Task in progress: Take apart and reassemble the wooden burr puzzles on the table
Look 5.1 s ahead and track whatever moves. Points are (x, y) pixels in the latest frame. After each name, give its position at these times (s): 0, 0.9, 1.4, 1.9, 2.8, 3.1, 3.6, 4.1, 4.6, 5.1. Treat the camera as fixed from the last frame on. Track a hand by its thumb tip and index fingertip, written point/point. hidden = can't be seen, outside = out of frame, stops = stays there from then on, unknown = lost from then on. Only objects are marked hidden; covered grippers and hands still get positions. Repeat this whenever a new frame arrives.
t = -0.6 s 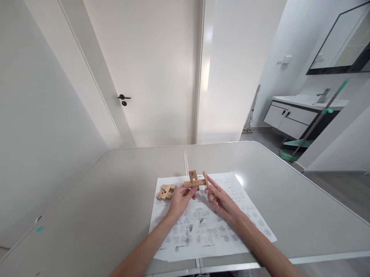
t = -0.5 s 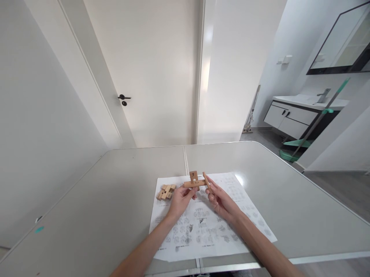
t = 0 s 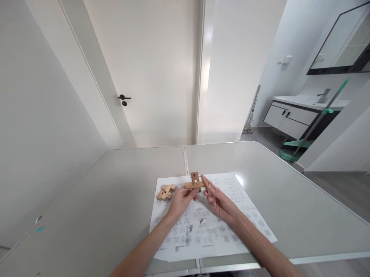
cross-shaped wooden burr puzzle: (197, 183) (201, 190) (205, 186) (220, 178) (226, 177) stops
left hand: (199, 189)/(200, 192) (204, 196)/(204, 201) (204, 197)/(204, 205) (203, 197)/(206, 203) (203, 197)/(205, 203) (203, 197)/(205, 203) (202, 197)/(204, 204) (201, 197)/(200, 207) stops
right hand: (209, 186)/(203, 178) (199, 200)/(199, 185) (204, 189)/(201, 184) (213, 181)/(220, 176) (219, 177)/(228, 178) (219, 177)/(229, 179) (209, 185)/(209, 191) (202, 191)/(206, 201) stops

